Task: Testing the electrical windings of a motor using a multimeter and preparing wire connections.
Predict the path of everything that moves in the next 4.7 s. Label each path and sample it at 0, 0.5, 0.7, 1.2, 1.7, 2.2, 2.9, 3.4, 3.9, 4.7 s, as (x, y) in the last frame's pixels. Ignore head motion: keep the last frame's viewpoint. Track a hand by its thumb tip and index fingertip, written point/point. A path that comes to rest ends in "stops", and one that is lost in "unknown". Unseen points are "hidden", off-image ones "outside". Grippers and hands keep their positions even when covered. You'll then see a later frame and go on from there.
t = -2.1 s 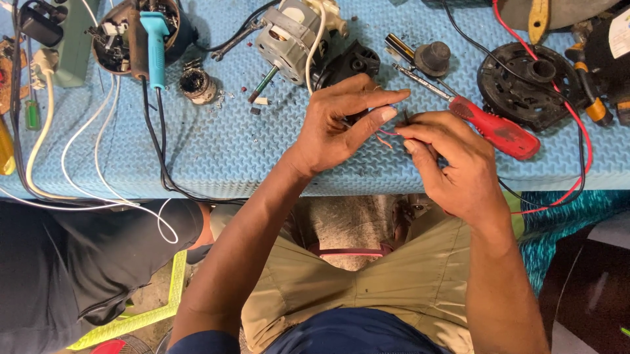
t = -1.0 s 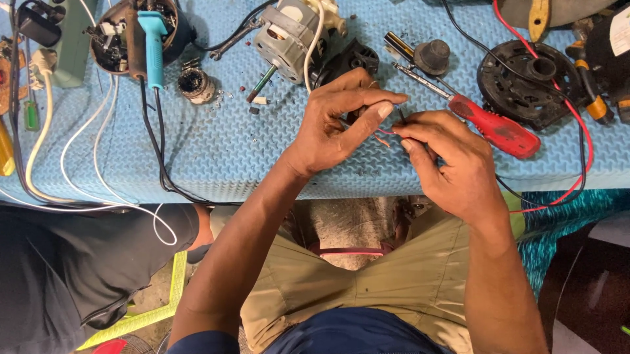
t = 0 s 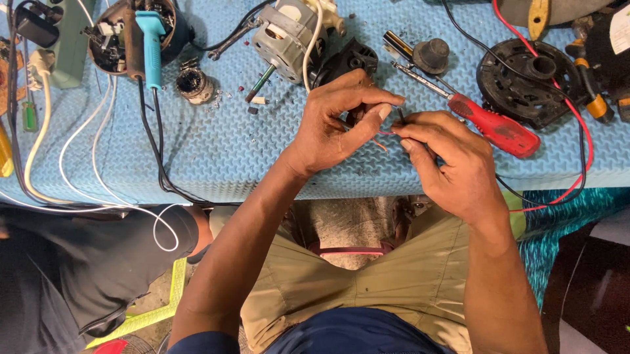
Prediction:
thin motor lead wires: (378, 134) (379, 135) (380, 134) (379, 134) (380, 136) (380, 137) (380, 138) (379, 139) (376, 144) (375, 149)
left hand: (385, 109)/(399, 101) (386, 112)/(400, 101) (389, 114)/(402, 99) (386, 111)/(402, 98) (390, 116)/(402, 102) (391, 116)/(401, 105) (391, 115)/(401, 106) (392, 116)/(400, 107) stops

